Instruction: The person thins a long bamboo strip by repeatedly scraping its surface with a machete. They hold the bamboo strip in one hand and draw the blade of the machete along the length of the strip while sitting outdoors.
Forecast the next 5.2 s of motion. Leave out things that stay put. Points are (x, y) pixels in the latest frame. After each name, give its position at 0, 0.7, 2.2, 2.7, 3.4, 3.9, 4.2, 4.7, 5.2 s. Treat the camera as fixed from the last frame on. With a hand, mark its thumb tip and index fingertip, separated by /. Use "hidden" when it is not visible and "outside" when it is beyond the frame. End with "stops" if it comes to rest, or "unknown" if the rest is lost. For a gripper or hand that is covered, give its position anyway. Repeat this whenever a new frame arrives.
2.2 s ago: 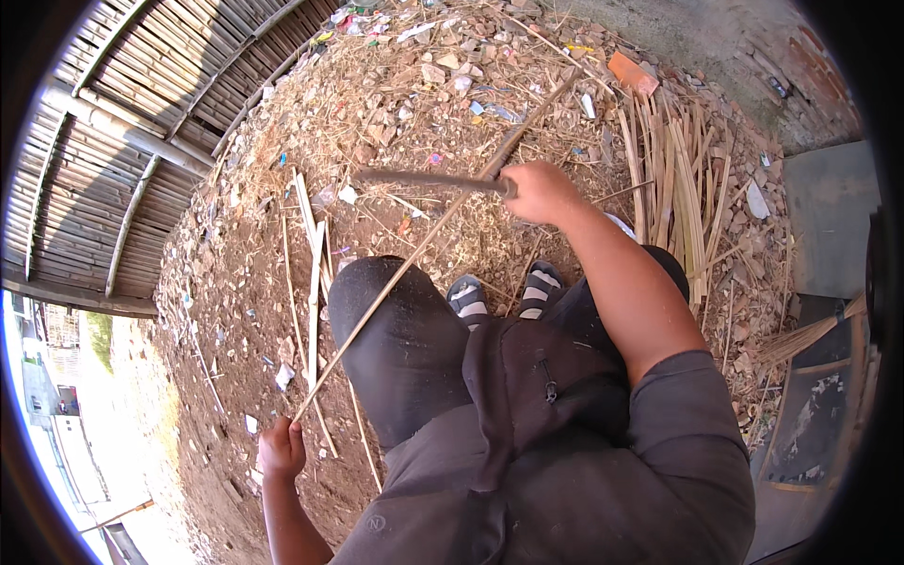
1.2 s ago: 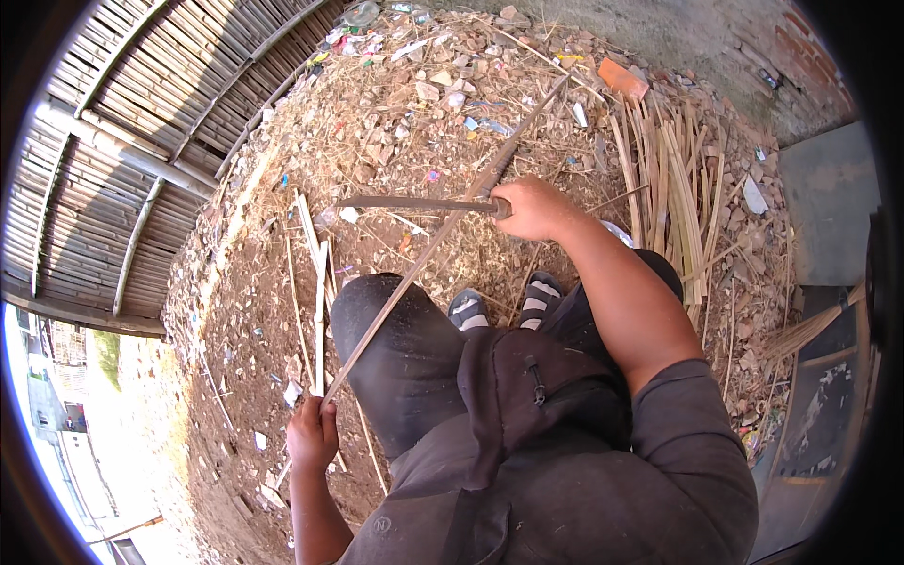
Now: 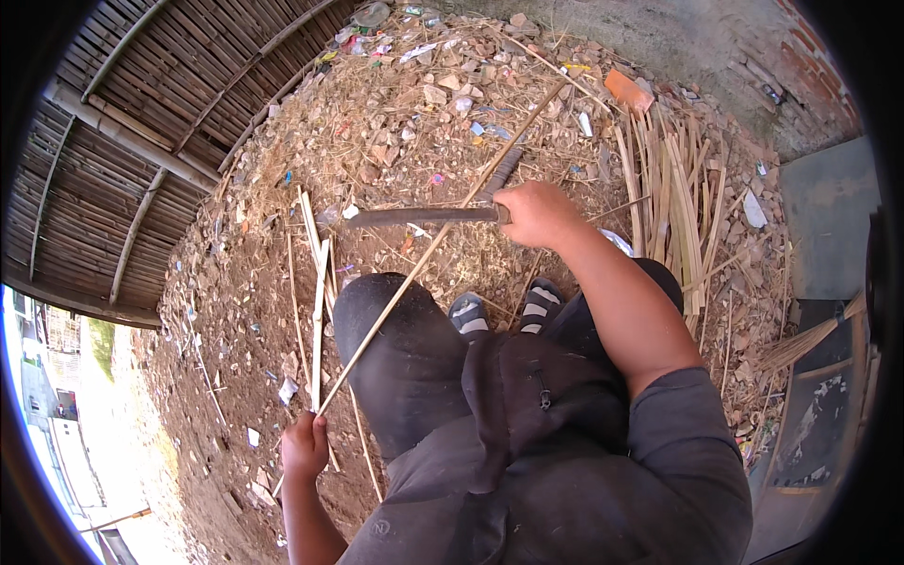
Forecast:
long bamboo strip: (428, 251) (421, 241) (445, 207) (435, 159) (511, 155) (521, 168) (501, 190) (497, 189) (436, 192)
machete: (434, 215) (433, 203) (577, 85) (464, 95) (469, 108) (524, 76) (500, 81) (500, 83) (408, 236)
left hand: (320, 417)/(316, 427) (307, 420)/(302, 434) (340, 391)/(336, 407) (367, 339)/(360, 354) (437, 279)/(421, 288) (373, 375)/(345, 364) (383, 374)/(355, 362) (406, 345)/(386, 342) (376, 356)/(363, 366)
right hand: (517, 215)/(516, 204) (513, 217)/(512, 207) (549, 142)/(558, 146) (482, 177)/(491, 171) (505, 194)/(499, 180) (530, 164)/(528, 154) (523, 171)/(520, 158) (516, 177)/(514, 163) (489, 245)/(491, 224)

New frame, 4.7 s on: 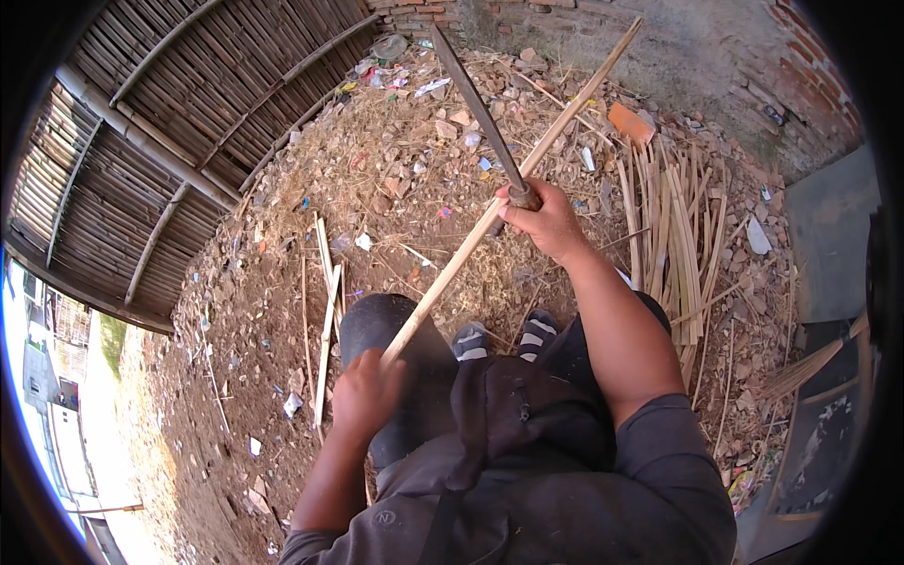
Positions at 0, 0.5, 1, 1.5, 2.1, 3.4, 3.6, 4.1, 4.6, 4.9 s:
long bamboo strip: (484, 223) (432, 226) (432, 258) (439, 262) (435, 256) (443, 248) (447, 252) (446, 247) stops
machete: (487, 124) (405, 265) (402, 271) (423, 242) (437, 212) (459, 196) (438, 225) (423, 252) (423, 265) (437, 226)
left hand: (399, 364)/(381, 361) (371, 373)/(359, 382) (369, 392)/(355, 403) (367, 389)/(352, 400) (366, 391)/(352, 403) (363, 388)/(348, 399) (361, 385)/(346, 397) (359, 386)/(343, 397) (352, 389)/(344, 403) (351, 383)/(342, 401)
right hand: (502, 212)/(501, 199) (479, 275)/(481, 256) (473, 285)/(470, 266) (483, 264)/(486, 250) (496, 266)/(494, 253) (513, 240)/(515, 225) (507, 247)/(506, 233) (500, 261)/(501, 246) (501, 257)/(498, 244) (505, 255)/(500, 236)

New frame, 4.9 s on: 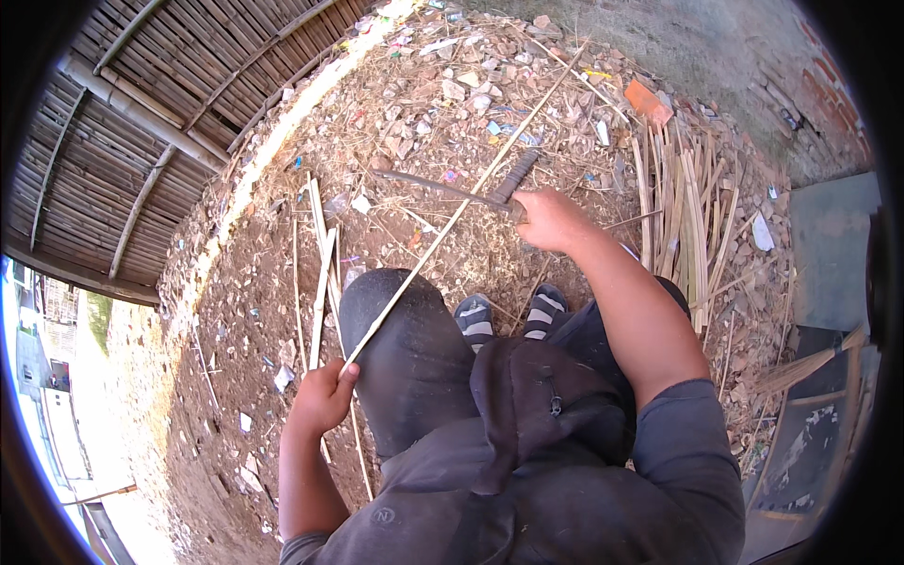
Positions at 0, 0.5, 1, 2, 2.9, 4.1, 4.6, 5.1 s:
long bamboo strip: (456, 216) (452, 223) (460, 221) (468, 220) (460, 222) (464, 221) (438, 210) (454, 223)
machete: (452, 191) (428, 241) (438, 210) (476, 172) (440, 208) (557, 114) (426, 247) (451, 215)
left hand: (354, 365)/(343, 384) (360, 370)/(345, 384) (362, 372)/(346, 384) (362, 370)/(344, 379) (353, 376)/(338, 389) (349, 386)/(332, 398) stops
right hand: (526, 227)/(520, 207) (516, 243)/(513, 228) (520, 228)/(518, 211) (533, 216)/(533, 204) (525, 223)/(526, 213) (564, 182)/(571, 175) (511, 239)/(507, 225) (525, 246)/(521, 232)

